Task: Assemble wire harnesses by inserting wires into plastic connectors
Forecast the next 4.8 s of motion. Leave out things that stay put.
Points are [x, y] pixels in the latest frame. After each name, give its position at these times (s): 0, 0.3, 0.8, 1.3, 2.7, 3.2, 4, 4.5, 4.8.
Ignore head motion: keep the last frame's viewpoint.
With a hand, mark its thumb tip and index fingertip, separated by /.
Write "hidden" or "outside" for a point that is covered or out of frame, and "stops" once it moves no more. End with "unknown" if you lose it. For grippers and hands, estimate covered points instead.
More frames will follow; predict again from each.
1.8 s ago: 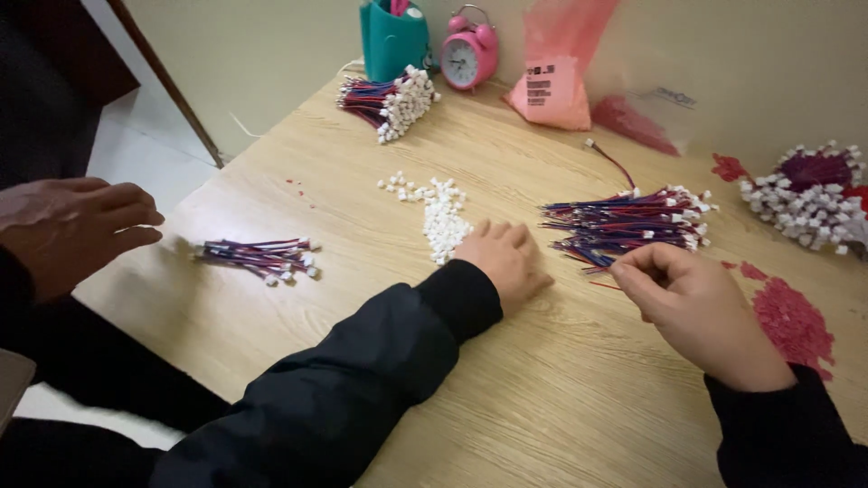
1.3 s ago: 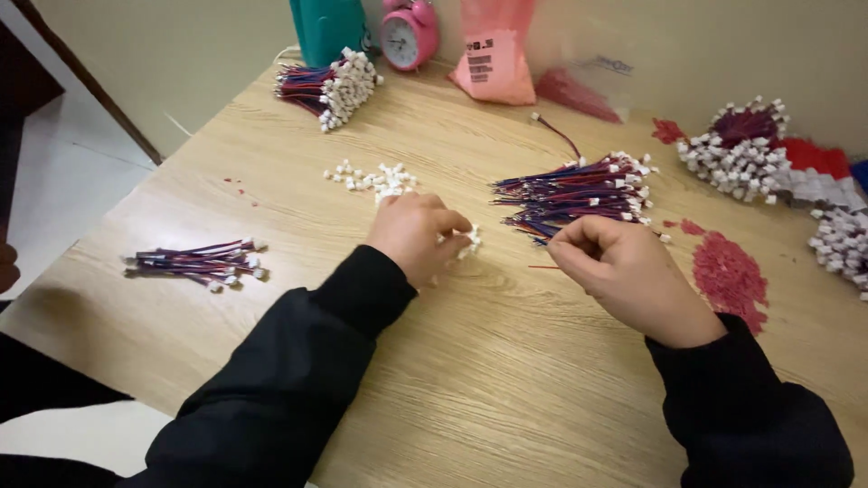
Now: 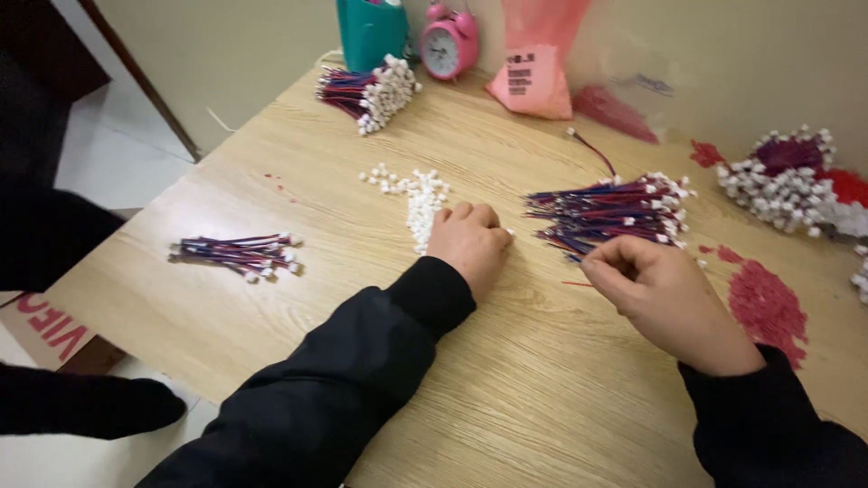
red and blue wire harness: [580, 268] [587, 269] [624, 277] [572, 267] [567, 274] [562, 276] [565, 266] [573, 272] [573, 271]
left hand: [505, 244]/[500, 246] [516, 243]/[508, 249] [591, 265]/[597, 250] [541, 262]/[542, 238] [549, 269]/[546, 248] [545, 270]/[542, 252] [542, 258]/[540, 241] stops
right hand: [588, 265]/[589, 283] [594, 267]/[596, 286] [637, 280]/[634, 294] [582, 277]/[580, 277] [575, 282]/[580, 283] [569, 281]/[573, 284] [570, 272]/[568, 272] [576, 274]/[581, 278] [577, 277]/[581, 283]

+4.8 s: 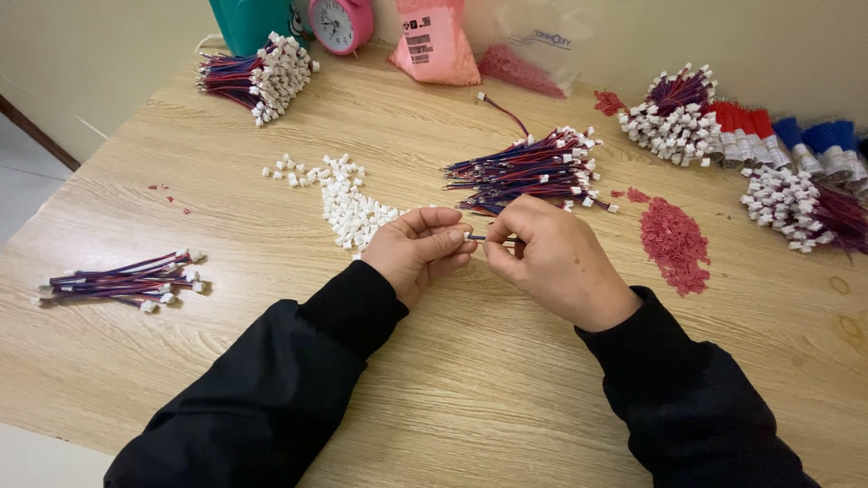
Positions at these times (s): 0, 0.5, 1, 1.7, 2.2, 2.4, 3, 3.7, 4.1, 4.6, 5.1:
red and blue wire harness: [488, 239] [486, 236] [481, 238] [157, 268] hidden hidden hidden hidden hidden hidden hidden
red and blue wire harness: hidden hidden hidden [520, 222] [518, 229] [519, 243] [535, 273] [545, 283] [539, 275] [540, 263] [511, 259]
left hand: [460, 235]/[457, 219] [459, 234]/[456, 218] [461, 233]/[456, 217] [82, 261]/[69, 243] [176, 231]/[167, 195] [428, 255]/[439, 220] [530, 314]/[528, 239] [537, 287]/[540, 278] [525, 278]/[529, 277] [485, 266]/[488, 269] [494, 253]/[498, 243]
right hand: [490, 245]/[495, 250] [489, 239]/[495, 245] [479, 239]/[485, 247] [546, 230]/[552, 227] [555, 243]/[554, 239] [555, 256]/[548, 251] [591, 238]/[576, 224] [551, 263]/[536, 243] [551, 264]/[540, 240] [600, 254]/[585, 225] [524, 260]/[516, 266]

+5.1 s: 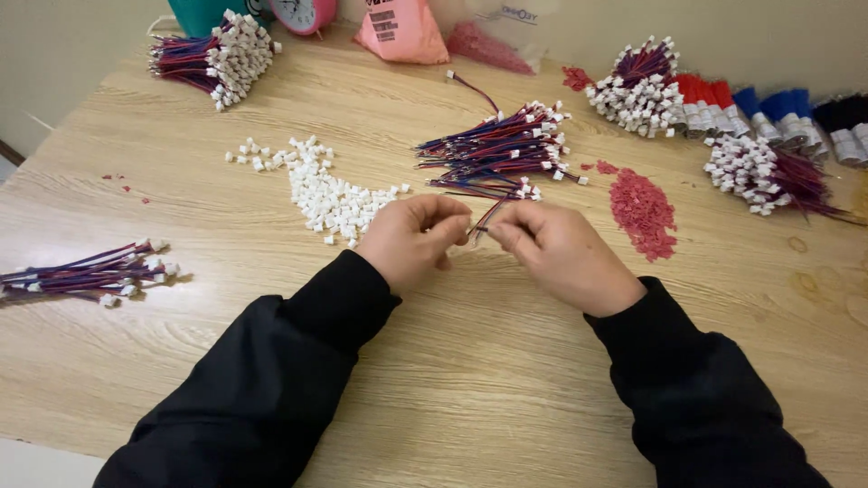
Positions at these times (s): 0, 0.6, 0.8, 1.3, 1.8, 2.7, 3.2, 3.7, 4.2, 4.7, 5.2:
right hand: [495, 227]/[488, 234] [494, 221]/[491, 234] [494, 221]/[491, 231] [493, 221]/[490, 228] [492, 218]/[487, 227] [488, 218]/[484, 228] [490, 218]/[485, 230] [492, 221]/[493, 232] [487, 225]/[488, 231] [494, 216]/[487, 237] [478, 227]/[475, 233]

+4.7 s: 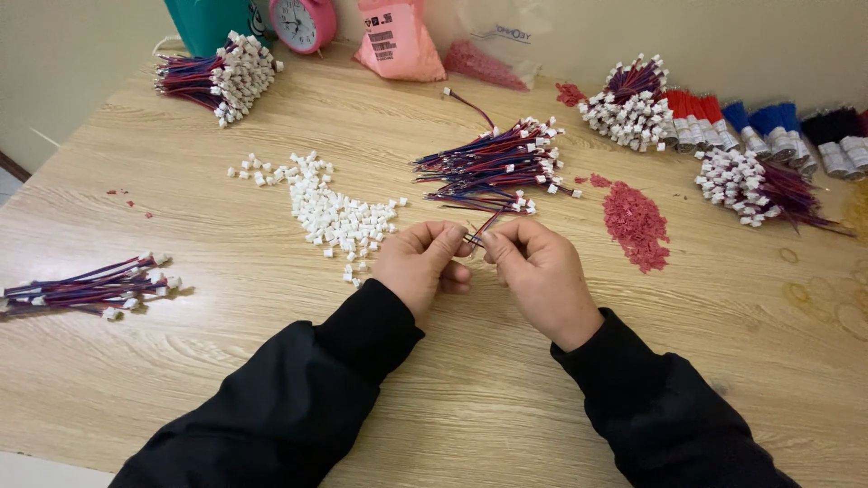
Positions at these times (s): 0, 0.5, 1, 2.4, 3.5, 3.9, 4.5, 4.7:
red and blue wire harness: [476, 241] [471, 244] [476, 251] [476, 255] stops
left hand: [458, 227]/[464, 234] [463, 229]/[467, 230] [452, 226]/[460, 230] [405, 204]/[399, 204] [456, 247]/[462, 251] [459, 251]/[461, 255] [463, 257]/[461, 261] [464, 249]/[465, 253]
right hand: [488, 230]/[483, 250] [473, 241]/[470, 247] [483, 244]/[480, 251] [486, 254]/[485, 256] [479, 257]/[478, 257] [482, 260]/[482, 262] [475, 265]/[477, 267] [478, 255]/[475, 258]

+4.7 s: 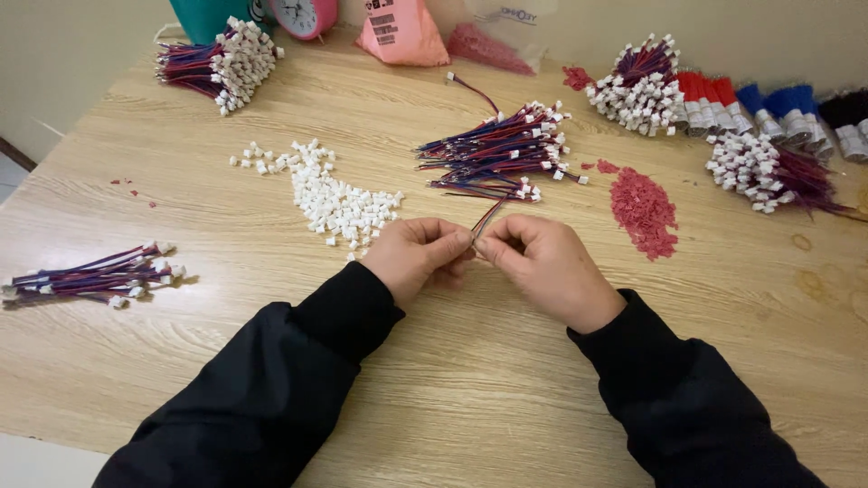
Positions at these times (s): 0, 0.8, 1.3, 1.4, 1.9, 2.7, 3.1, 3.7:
red and blue wire harness: [475, 244] [474, 235] [475, 236] [475, 236] [478, 240] [483, 307] stops
small white plastic connector: [471, 239] [461, 234] [461, 235] [461, 235] [467, 236] [440, 284] [426, 308] [426, 308]
red and blue wire harness: [490, 213] [490, 213] [490, 213] [490, 213] [490, 213] [490, 213] [490, 213] [511, 229]
left hand: [468, 236]/[469, 240] [459, 228]/[463, 224] [457, 229]/[463, 227] [457, 228]/[463, 228] [462, 232]/[467, 229] [486, 254]/[465, 229] [457, 210]/[443, 210] [456, 173]/[451, 175]
right hand: [481, 242]/[478, 245] [474, 243]/[480, 244] [480, 242]/[483, 244] [480, 245]/[483, 244] [470, 242]/[473, 246] [535, 203]/[531, 183] [528, 206]/[529, 188] [554, 232]/[553, 222]

